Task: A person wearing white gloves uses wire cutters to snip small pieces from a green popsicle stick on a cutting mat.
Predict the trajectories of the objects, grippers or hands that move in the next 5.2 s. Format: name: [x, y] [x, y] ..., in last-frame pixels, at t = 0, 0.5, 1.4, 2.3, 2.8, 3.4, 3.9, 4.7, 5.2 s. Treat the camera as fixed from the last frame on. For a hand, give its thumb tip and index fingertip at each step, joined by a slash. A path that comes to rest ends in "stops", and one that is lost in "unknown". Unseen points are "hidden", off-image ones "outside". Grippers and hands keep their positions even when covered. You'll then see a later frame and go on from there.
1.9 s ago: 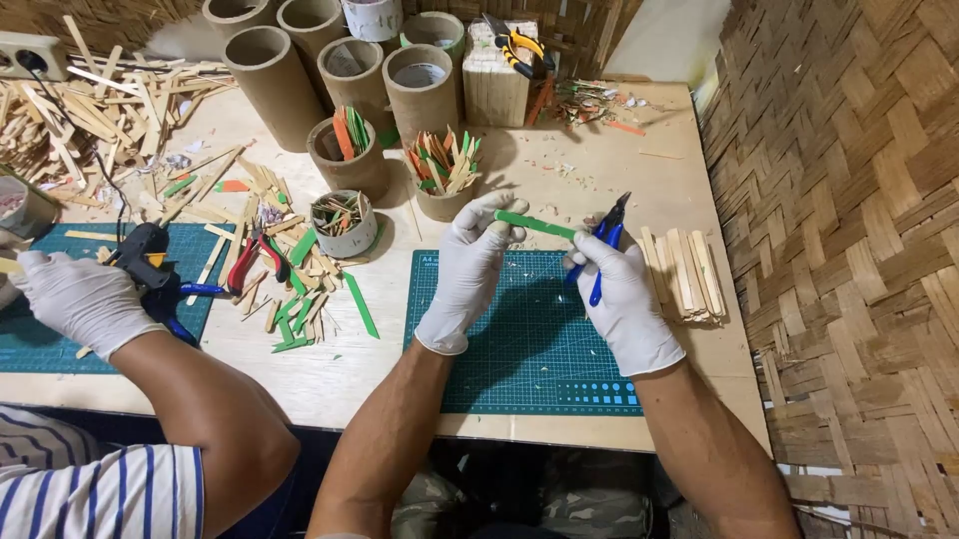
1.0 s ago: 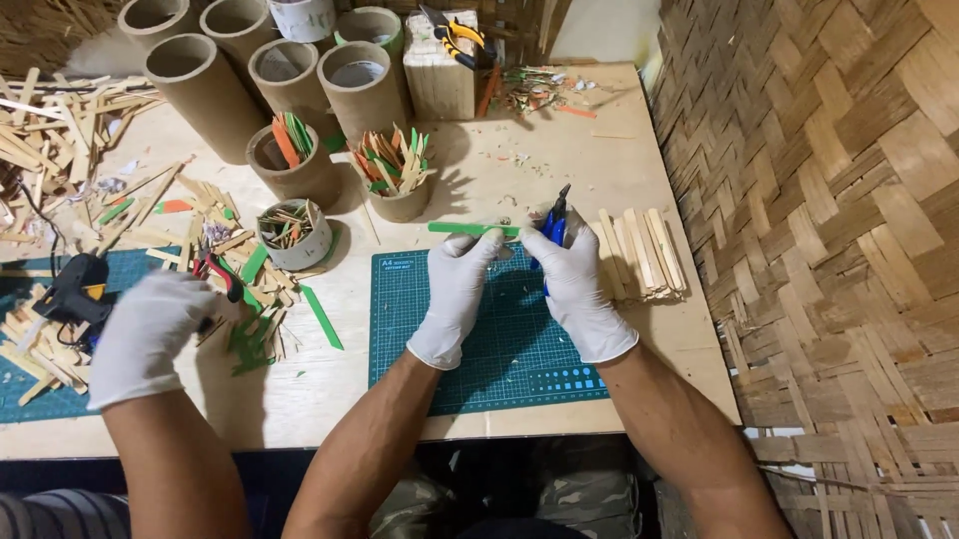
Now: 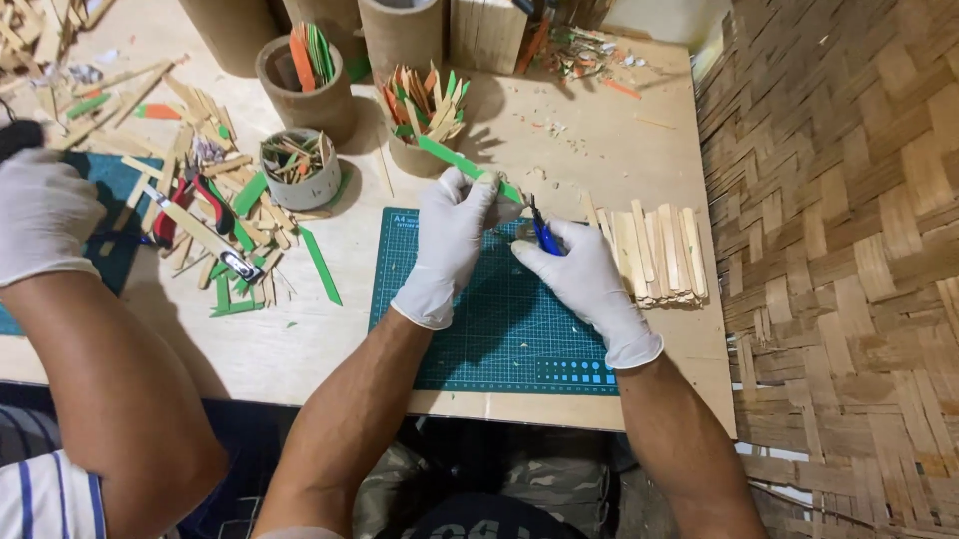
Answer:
left hand: [501, 172]/[498, 181] [501, 175]/[498, 188] [501, 178]/[496, 191] [498, 179]/[494, 188] [487, 179]/[482, 187] [503, 188]/[501, 200] [507, 192]/[503, 201] [504, 187]/[501, 197] [500, 180]/[496, 190]
right hand: [494, 243]/[528, 255] [505, 247]/[531, 264] [519, 241]/[533, 256] [521, 231]/[529, 244] [533, 239]/[532, 212] [530, 240]/[531, 213] [526, 235]/[534, 242] [528, 226]/[543, 250] [521, 235]/[528, 209]

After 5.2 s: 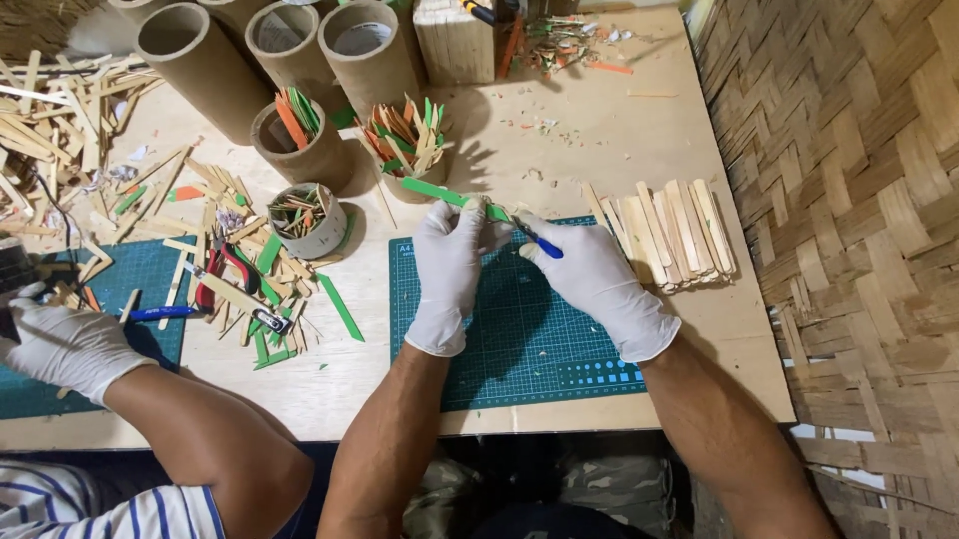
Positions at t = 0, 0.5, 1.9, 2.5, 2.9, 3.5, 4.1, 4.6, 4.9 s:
green popsicle stick: [454, 198] [457, 200] [461, 199] [467, 200] [469, 200] [472, 204] [470, 204] [472, 203] [459, 197]
blue-handled wire cutters: [544, 244] [554, 228] [548, 246] [550, 245] [550, 246] [549, 245] [545, 243] [546, 243] [558, 227]
left hand: [486, 196]/[486, 207] [485, 199]/[485, 210] [490, 201]/[490, 211] [499, 199]/[498, 208] [497, 204]/[498, 212] [500, 204]/[499, 212] [498, 207]/[498, 217] [503, 206]/[503, 216] [495, 197]/[496, 206]
right hand: [520, 245]/[523, 217] [520, 230]/[525, 224] [529, 244]/[525, 222] [531, 243]/[526, 219] [528, 242]/[527, 219] [524, 239]/[530, 237] [529, 240]/[539, 256] [528, 236]/[545, 260] [527, 226]/[544, 241]

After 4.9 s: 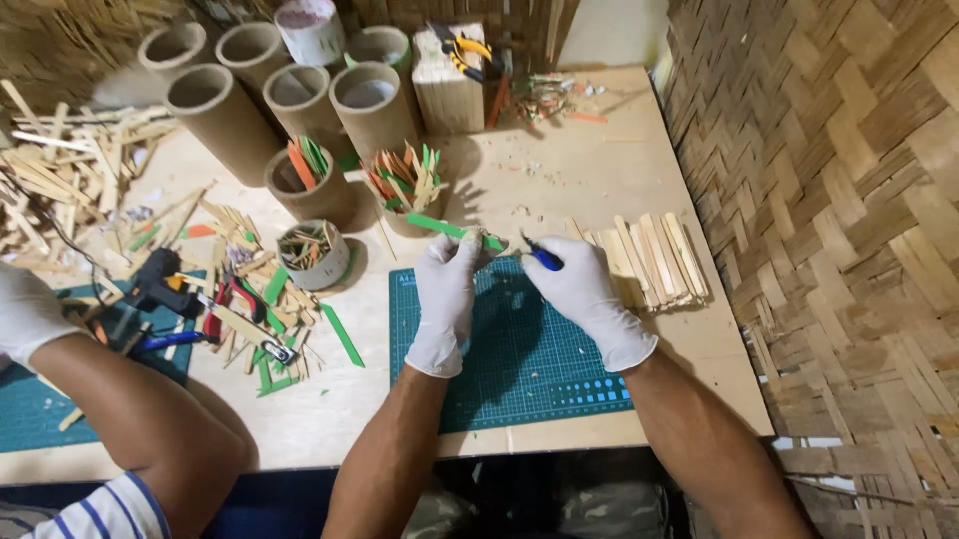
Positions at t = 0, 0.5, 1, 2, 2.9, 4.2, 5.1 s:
green popsicle stick: [454, 231] [470, 234] [480, 236] [513, 226] [548, 224] [503, 248] [474, 246]
blue-handled wire cutters: [544, 256] [544, 247] [548, 240] [591, 221] [574, 229] [549, 262] [532, 271]
plain wooden popsicle stick: hidden hidden hidden hidden [544, 220] [517, 310] [517, 310]
left hand: [486, 230]/[488, 238] [500, 231]/[500, 243] [512, 241]/[510, 237] [490, 247]/[489, 241] [539, 265]/[539, 252] [491, 228]/[503, 221] [467, 227]/[465, 238]
right hand: [516, 256]/[531, 269] [505, 253]/[516, 238] [514, 250]/[527, 261] [545, 222]/[557, 215] [535, 234]/[546, 232] [515, 274]/[528, 273] [508, 286]/[511, 295]

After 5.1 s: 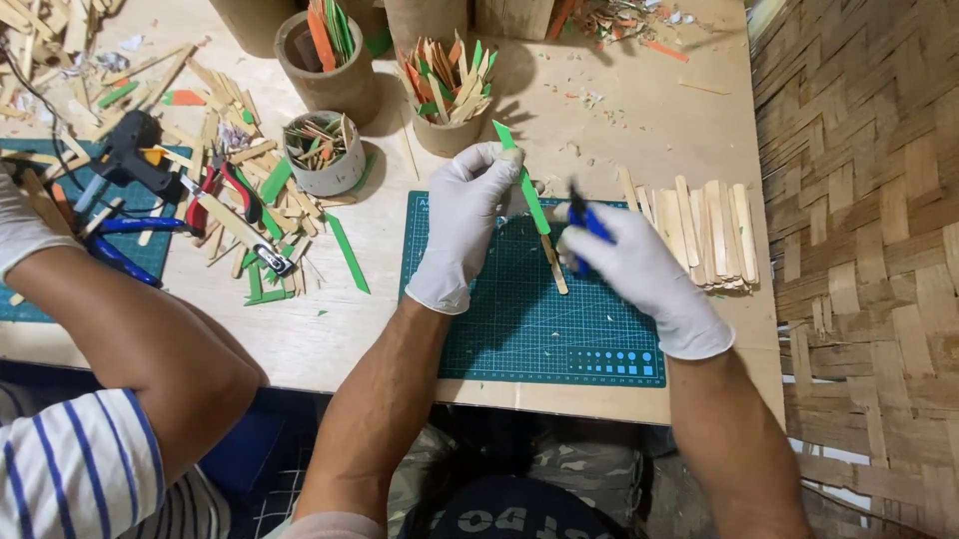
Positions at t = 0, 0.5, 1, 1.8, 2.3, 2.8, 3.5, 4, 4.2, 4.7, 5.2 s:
green popsicle stick: [523, 178] [531, 185] [531, 188] [535, 191] [532, 195] [521, 175] [571, 167] [544, 162] [542, 147] [548, 151] [553, 155]
blue-handled wire cutters: [586, 222] [568, 235] [567, 238] [573, 241] [570, 246] [594, 210] [631, 190] [600, 204] [593, 218] stops
left hand: [519, 153]/[514, 167] [536, 158]/[529, 171] [534, 158]/[529, 175] [533, 160]/[540, 171] [525, 167]/[535, 176] [510, 152]/[521, 159] [589, 200]/[594, 176] [560, 189]/[561, 185] [555, 180]/[553, 173] [555, 187]/[548, 170] [563, 187]/[552, 165]
right hand: [554, 233]/[555, 245] [548, 256]/[540, 245] [551, 254]/[546, 234] [534, 258]/[563, 287] [533, 271]/[567, 291] [563, 206]/[562, 217] [573, 208]/[585, 194] [573, 207]/[581, 205] [571, 213]/[579, 190] [570, 212]/[567, 235] [570, 208]/[576, 247]

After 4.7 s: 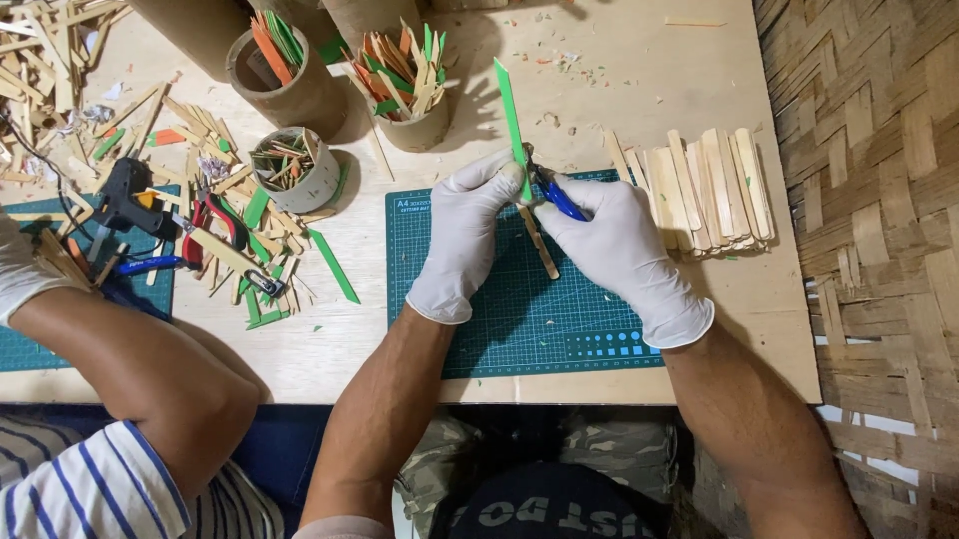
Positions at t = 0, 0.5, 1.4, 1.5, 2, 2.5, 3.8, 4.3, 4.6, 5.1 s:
left hand: [526, 168]/[518, 151] [532, 167]/[519, 145] [537, 169]/[523, 151] [537, 169]/[525, 152] [552, 186]/[534, 157] [547, 188]/[536, 160] [549, 185]/[546, 173] [557, 185]/[542, 160] [559, 190]/[543, 159] [553, 179]/[542, 159]
right hand: [538, 195]/[537, 221] [537, 191]/[548, 233] [543, 184]/[560, 230] [543, 183]/[560, 231] [556, 196]/[544, 181] [545, 192]/[553, 223] [557, 204]/[560, 147] [562, 199]/[550, 171] [556, 214]/[542, 185] [556, 205]/[567, 148]

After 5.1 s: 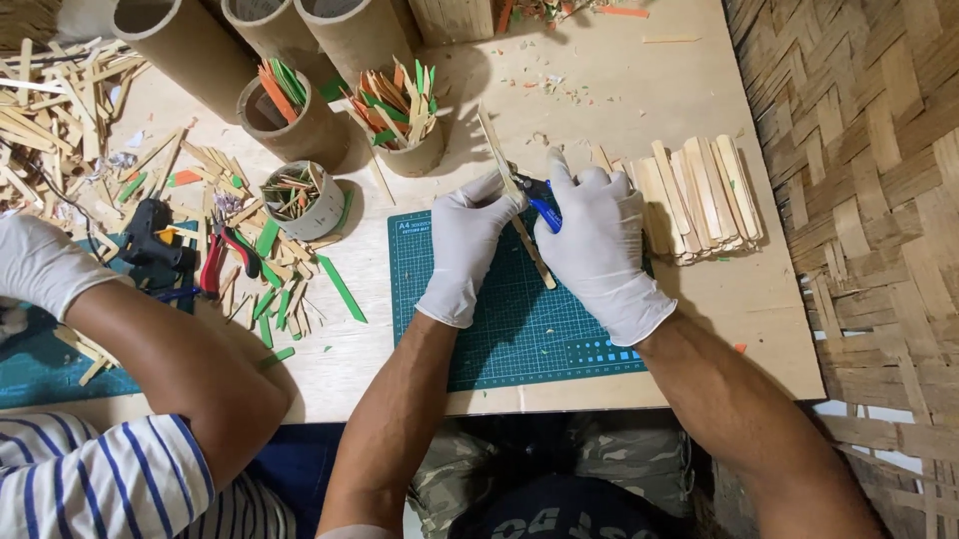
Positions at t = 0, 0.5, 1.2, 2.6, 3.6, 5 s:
green popsicle stick: [499, 156] [500, 155] [495, 160] [496, 157] [529, 197] [509, 159]
blue-handled wire cutters: [541, 202] [538, 204] [554, 188] [538, 200] [553, 220] [541, 198]
left hand: [542, 193]/[530, 175] [538, 200]/[533, 193] [534, 198]/[528, 184] [526, 204]/[526, 186] [513, 201]/[521, 195] [513, 201]/[520, 188]
right hand: [549, 217]/[555, 163] [540, 221]/[547, 169] [563, 198]/[560, 146] [549, 205]/[538, 170] [552, 254]/[545, 266] [543, 211]/[538, 148]

